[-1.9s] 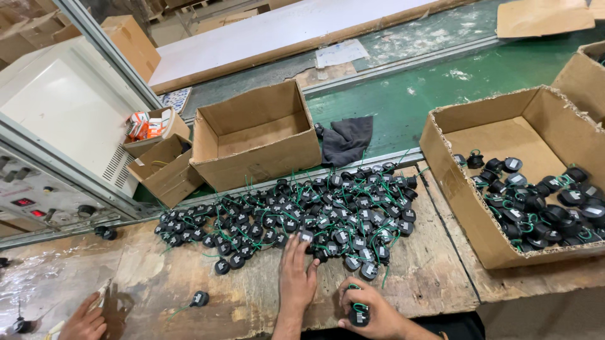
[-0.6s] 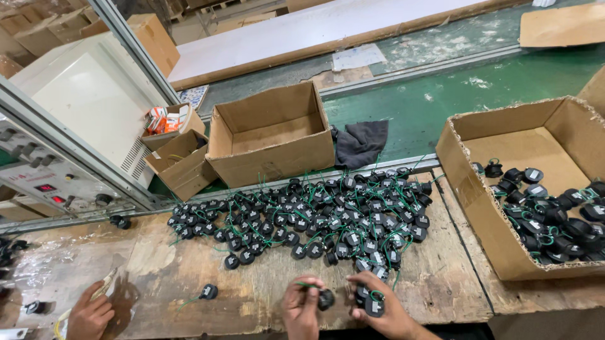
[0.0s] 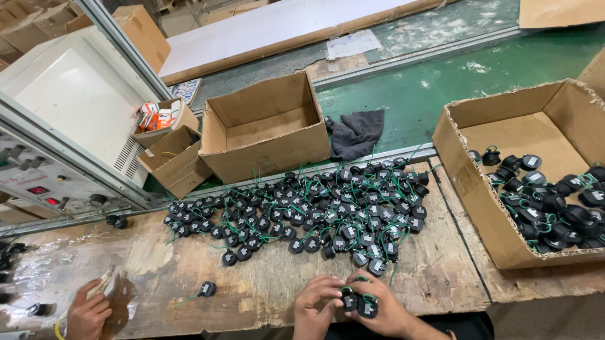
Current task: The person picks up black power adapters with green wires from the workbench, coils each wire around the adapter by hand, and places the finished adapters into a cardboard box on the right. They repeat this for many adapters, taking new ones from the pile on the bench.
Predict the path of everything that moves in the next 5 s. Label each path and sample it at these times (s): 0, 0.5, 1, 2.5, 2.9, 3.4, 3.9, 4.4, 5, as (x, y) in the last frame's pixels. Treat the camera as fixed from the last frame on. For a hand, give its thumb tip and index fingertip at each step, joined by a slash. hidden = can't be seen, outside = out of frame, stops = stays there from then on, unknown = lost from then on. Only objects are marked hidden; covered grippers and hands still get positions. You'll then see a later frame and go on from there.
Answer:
black adapter with green wire: (368, 306) (370, 309) (382, 301) hidden hidden hidden hidden hidden hidden
black adapter with green wire: (349, 300) (352, 305) (363, 297) hidden hidden hidden hidden hidden hidden
black adapter with green wire: (207, 289) (207, 289) (207, 289) (211, 289) (230, 280) (364, 281) (353, 307) (358, 293) (356, 303)
left hand: (343, 300)/(337, 295) (318, 274)/(314, 276) (330, 273)/(324, 272) (245, 280)/(223, 276) (235, 283)/(231, 273) (358, 296)/(368, 289) (344, 285)/(346, 279) (358, 297)/(346, 292) (332, 279)/(326, 279)
right hand: (348, 316)/(347, 294) (351, 317)/(345, 298) (361, 311)/(360, 291) (494, 242)/(503, 238) (352, 301)/(350, 291) (369, 294)/(359, 265) (352, 318)/(347, 299) (356, 305)/(353, 286) (353, 312)/(350, 295)

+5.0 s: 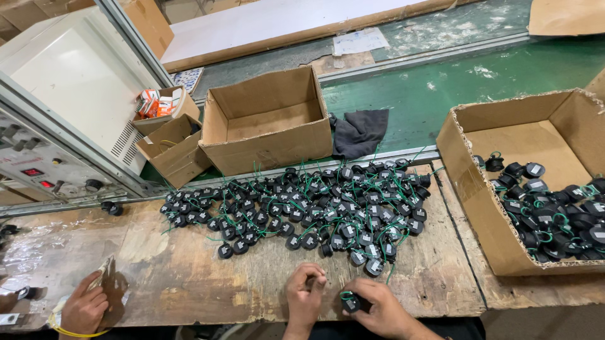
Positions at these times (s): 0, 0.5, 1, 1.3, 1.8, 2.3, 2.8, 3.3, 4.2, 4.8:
black adapter with green wire: (350, 302) (350, 302) (349, 303) (348, 303) (347, 304) (347, 305) (347, 305) (354, 303) (360, 295) (366, 303)
black adapter with green wire: (293, 243) (293, 243) (293, 243) (293, 243) (293, 243) (293, 243) (293, 243) (294, 244) (281, 266) (354, 304)
black adapter with green wire: (309, 241) (309, 241) (309, 241) (309, 241) (309, 241) (309, 241) (309, 241) (312, 247) (292, 242) (292, 242)
left hand: (327, 277)/(320, 277) (328, 270)/(322, 272) (332, 272)/(326, 273) (334, 273)/(328, 274) (335, 275)/(329, 274) (337, 275)/(331, 275) (335, 274)/(327, 269) (319, 248)/(311, 236) (291, 269)/(281, 256) (351, 292)/(350, 285)

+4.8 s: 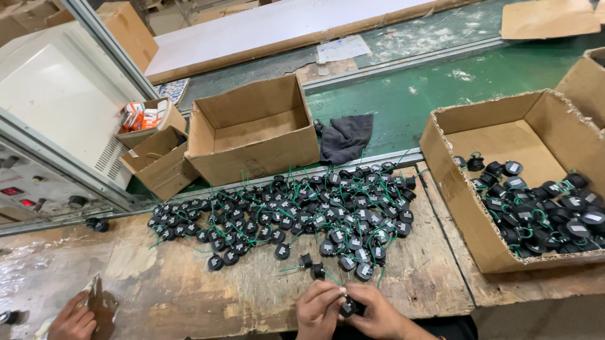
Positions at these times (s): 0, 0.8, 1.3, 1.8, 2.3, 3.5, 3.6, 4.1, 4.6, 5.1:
black adapter with green wire: (347, 308) (362, 293) (370, 294) (366, 290) (364, 304) (372, 303) (380, 300) (372, 311) stops
black adapter with green wire: (306, 261) (306, 261) (301, 262) (303, 287) (348, 308) hidden hidden hidden hidden hidden
black adapter with green wire: (318, 271) (318, 271) (318, 271) (318, 271) (318, 271) (312, 287) (311, 288) (352, 305) stops
left hand: (344, 297)/(343, 289) (287, 269)/(281, 260) (298, 272)/(299, 261) (310, 279)/(309, 271) (355, 290)/(355, 283) (332, 288)/(333, 280) (322, 281)/(321, 275) (348, 288)/(349, 288) (344, 305)/(341, 298) (314, 290)/(308, 289)
right hand: (342, 316)/(340, 298) (354, 305)/(350, 287) (357, 298)/(355, 295) (354, 296)/(352, 287) (349, 319)/(349, 291) (355, 320)/(364, 302) (357, 315)/(368, 302) (356, 322)/(352, 290) (350, 321)/(348, 298) (350, 322)/(345, 300)

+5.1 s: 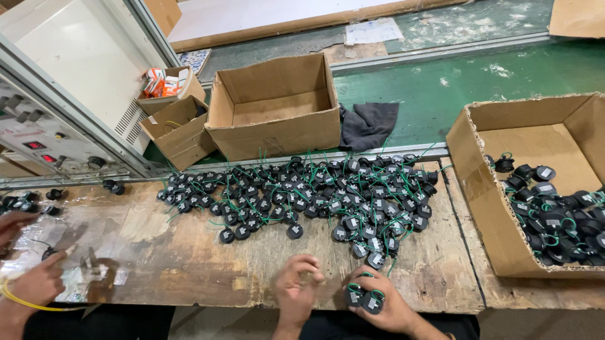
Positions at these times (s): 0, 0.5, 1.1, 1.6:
black adapter with green wire: (373, 302) (391, 278) (388, 283) (393, 275)
black adapter with green wire: (354, 296) (375, 271) (373, 275) (379, 265)
black adapter with green wire: (294, 231) (294, 231) (301, 250) (306, 266)
left hand: (320, 274)/(314, 273) (301, 250)/(279, 227) (315, 262)/(304, 235) (310, 259)/(307, 244)
right hand: (353, 309)/(349, 288) (372, 286)/(363, 270) (374, 290)/(362, 271) (385, 278)/(370, 259)

